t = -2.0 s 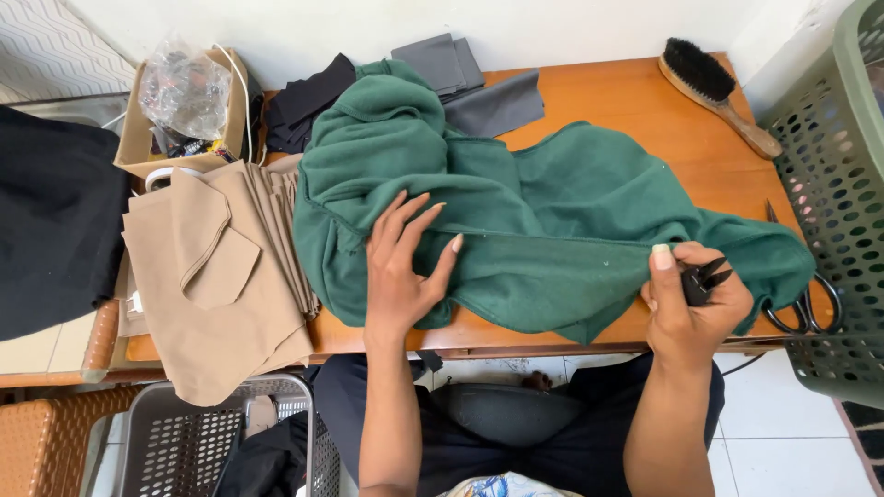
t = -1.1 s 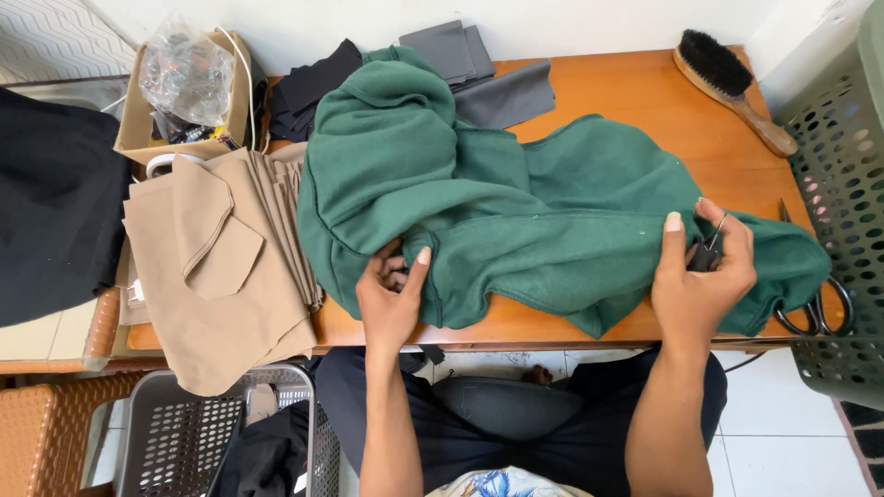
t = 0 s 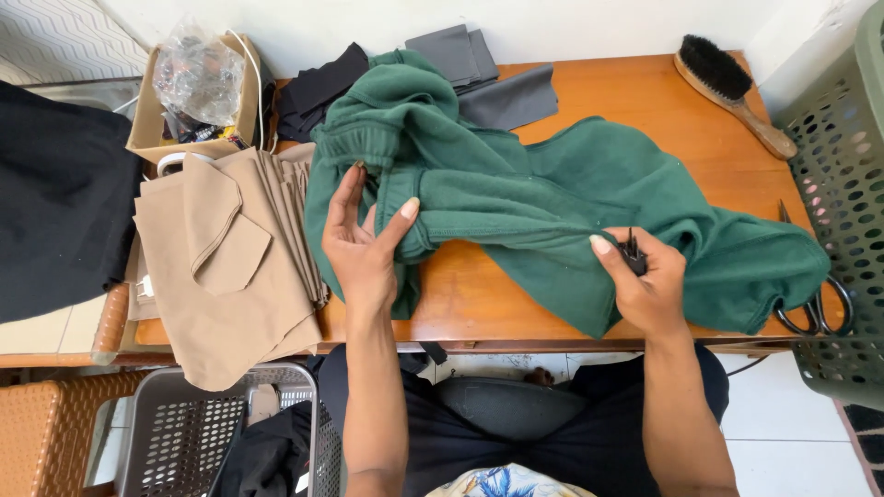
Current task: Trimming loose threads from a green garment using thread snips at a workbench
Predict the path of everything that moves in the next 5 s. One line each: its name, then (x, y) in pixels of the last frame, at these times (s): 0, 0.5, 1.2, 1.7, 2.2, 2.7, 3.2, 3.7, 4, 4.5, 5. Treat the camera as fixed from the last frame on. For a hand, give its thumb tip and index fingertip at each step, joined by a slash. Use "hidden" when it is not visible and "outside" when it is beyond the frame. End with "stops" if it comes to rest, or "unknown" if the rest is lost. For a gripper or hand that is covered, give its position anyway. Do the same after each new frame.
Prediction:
black thread snips: (633, 254) (641, 222) (639, 268) (632, 323) (585, 314) (585, 311) (630, 296) (630, 322) (613, 341) (627, 280) (618, 320)
left hand: (413, 208)/(353, 170) (472, 234)/(451, 207) (422, 156)/(417, 161) (377, 154)/(369, 136) (366, 216)/(358, 195) (527, 336)/(521, 342) (552, 299)/(560, 315) (539, 282)/(546, 293) (519, 283)/(527, 295) (540, 351)/(527, 370) (571, 317)/(556, 276)
right hand: (601, 242)/(600, 246) (606, 212)/(607, 213) (580, 262)/(600, 235) (580, 313)/(588, 304) (545, 311)/(549, 287) (545, 311)/(560, 298) (575, 291)/(601, 291) (571, 301)/(584, 290) (561, 314)/(564, 307) (589, 264)/(608, 280) (575, 308)/(585, 307)

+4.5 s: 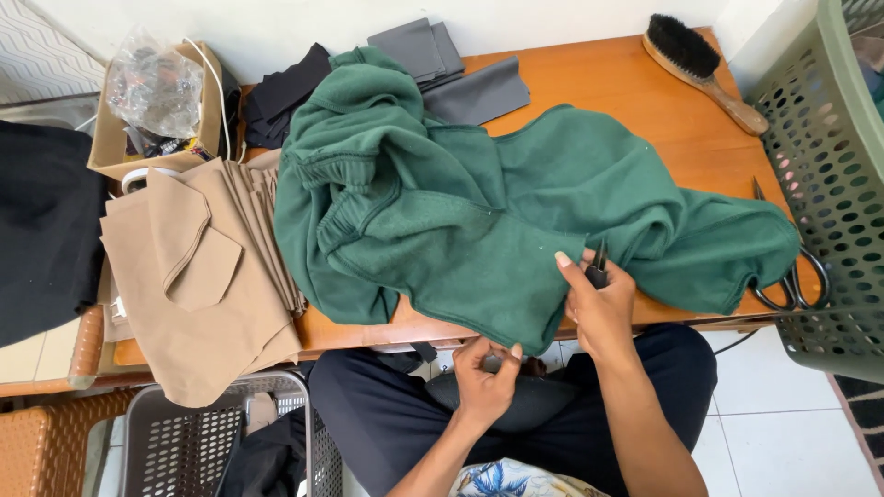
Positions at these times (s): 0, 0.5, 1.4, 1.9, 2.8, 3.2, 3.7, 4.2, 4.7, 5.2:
green sweatpants: (506, 200) (503, 198) (503, 197) (501, 198) (495, 207) (495, 206) (493, 206) (484, 217) (482, 212) (484, 209)
black thread snips: (598, 269) (590, 310) (615, 319) (597, 337) (512, 437) (524, 279) (479, 241) (507, 201) (504, 202) (546, 267)
left hand: (517, 346)/(506, 365) (530, 315)/(514, 274) (519, 285)/(515, 272) (536, 318)/(536, 315) (440, 280)/(426, 262) (457, 312)/(450, 288) (389, 310)/(392, 281) (439, 295)/(425, 340) (391, 277)/(393, 309) (316, 261)/(353, 235)
right hand: (560, 255)/(580, 270) (548, 301)/(558, 299) (566, 289)/(569, 291) (537, 337)/(551, 313) (502, 441)/(486, 438) (479, 279)/(470, 257) (455, 245)/(448, 236) (480, 197)/(479, 190) (449, 234)/(462, 199) (475, 257)/(500, 230)

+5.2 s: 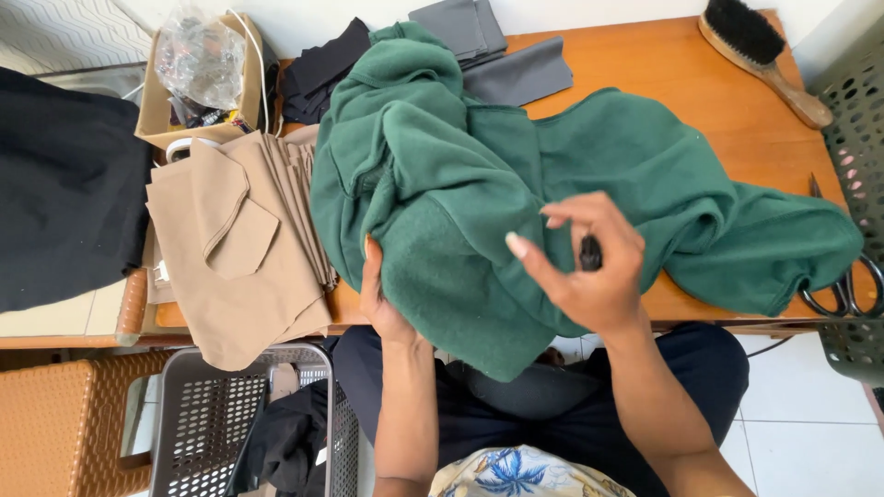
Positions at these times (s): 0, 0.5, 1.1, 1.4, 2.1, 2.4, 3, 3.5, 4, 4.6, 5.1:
black thread snips: (590, 253) (571, 258) (566, 258) (565, 268) (592, 332) (601, 331) (630, 268) stops
left hand: (356, 235)/(394, 210) (364, 225)/(399, 206) (485, 297)/(479, 263) (478, 272)/(473, 252) (529, 276)/(530, 269) (565, 265)/(552, 275) (568, 249)/(558, 254) (570, 240)/(567, 248) (576, 243)/(567, 258) (569, 243)/(563, 255) (576, 242)/(566, 264)
right hand: (515, 239)/(544, 212) (532, 246)/(539, 271) (525, 242)/(536, 274) (526, 252)/(536, 285) (542, 276)/(536, 269) (565, 263)/(558, 269) (636, 269)/(611, 223) (583, 254)/(579, 236) (586, 251)/(578, 244) stops

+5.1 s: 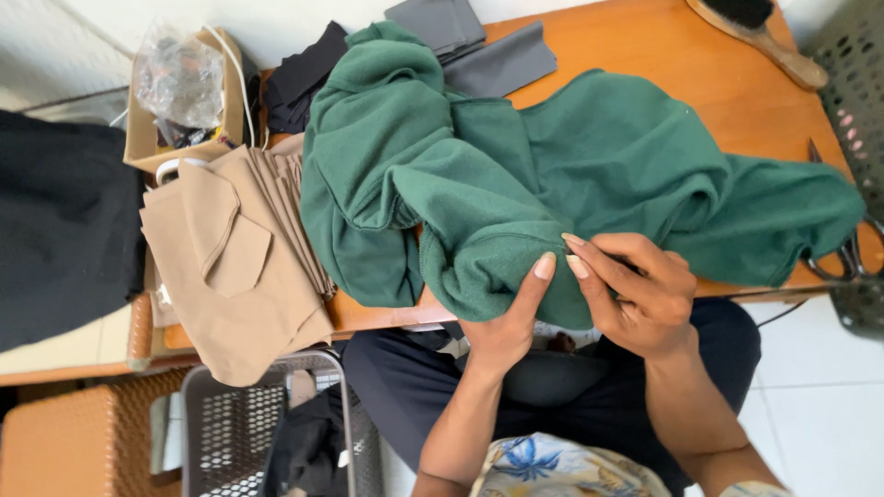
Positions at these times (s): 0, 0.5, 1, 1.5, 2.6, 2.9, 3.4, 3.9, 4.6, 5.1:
green sweatpants: (522, 185) (529, 186) (526, 186) (525, 186) (525, 188) (520, 190) (532, 192) (550, 185) stops
black thread snips: (617, 265) (619, 271) (618, 274) (618, 277) (618, 276) (615, 276) (621, 274) (638, 268) stops
left hand: (563, 239)/(553, 261) (562, 248)/(552, 267) (560, 247)/(550, 265) (562, 249)/(552, 266) (561, 250)/(554, 264) (568, 252)/(560, 263) (537, 266)/(525, 249) (558, 258)/(549, 243) (556, 261)/(542, 241) (564, 251)/(552, 272)
right hand: (577, 250)/(564, 245) (579, 252)/(567, 246) (578, 256)/(567, 249) (575, 257)/(564, 253) (572, 259)/(564, 256) (572, 263)/(563, 253) (574, 263)/(569, 247) (589, 260)/(588, 238) (591, 260)/(591, 242) (587, 258)/(577, 247)

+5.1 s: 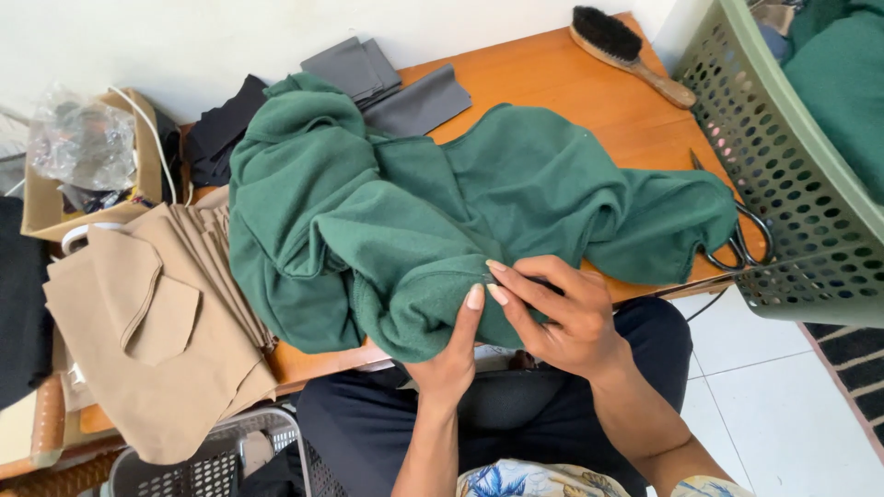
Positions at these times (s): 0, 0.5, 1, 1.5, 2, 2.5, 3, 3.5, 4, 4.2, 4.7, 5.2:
green sweatpants: (459, 215) (443, 218) (435, 219) stops
black thread snips: (541, 287) (537, 292) (536, 294) (535, 293) (534, 296) (531, 296) (529, 298) (520, 300) (544, 305) (544, 314) (529, 311) (521, 289)
left hand: (479, 277)/(472, 298) (476, 276)/(477, 289) (470, 275)/(475, 288) (475, 283)/(468, 300) (474, 288)/(465, 300) (485, 282)/(476, 294) (471, 291)/(465, 292) (478, 286)/(472, 294) (473, 288)/(463, 310) (462, 289)/(453, 303) (427, 293)/(427, 292) (399, 291)/(401, 266)
right hand: (498, 280)/(486, 272) (494, 284)/(481, 280) (490, 283)/(478, 282) (488, 285)/(478, 280) (488, 284)/(478, 286) (486, 287)/(476, 282) (486, 286)/(474, 285) (472, 290)/(476, 266) (499, 292)/(504, 300) (495, 317)/(501, 309) (481, 317)/(479, 288) (481, 288)/(486, 303)

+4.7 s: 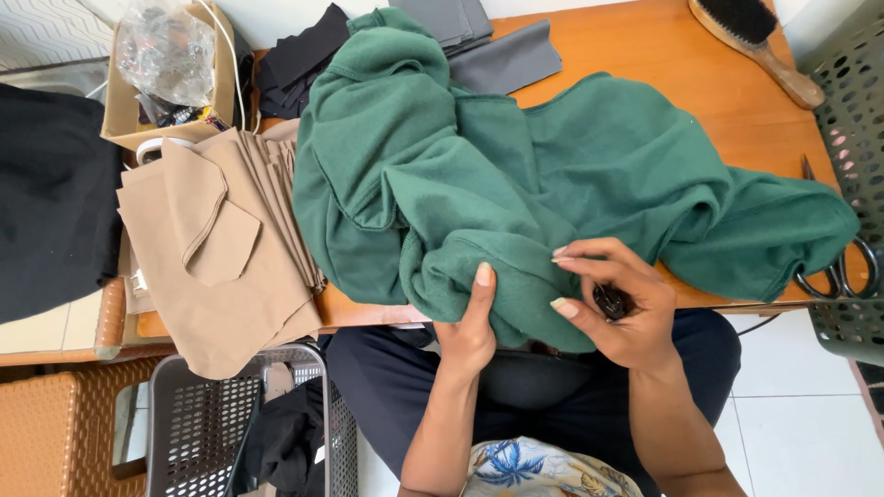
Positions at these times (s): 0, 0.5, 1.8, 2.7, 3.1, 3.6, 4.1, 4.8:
green sweatpants: (522, 184) (523, 187) (517, 192) (502, 201) (503, 206) (506, 209) (512, 200) (508, 190)
black thread snips: (612, 301) (602, 276) (607, 290) (598, 297) (579, 299) (602, 296) (635, 281) (619, 273)
left hand: (504, 263)/(504, 261) (472, 255)/(478, 230) (460, 284)/(448, 240) (341, 277)/(356, 240) (377, 278)/(376, 264) (393, 323)/(361, 322) (512, 271)/(516, 259) (513, 286)/(518, 293)
right hand: (556, 298)/(560, 268) (557, 268)/(558, 284) (545, 308)/(544, 262) (539, 293)/(542, 283) (525, 285)/(526, 281) (550, 261)/(556, 274) (586, 254)/(593, 268) (558, 257)/(561, 244)

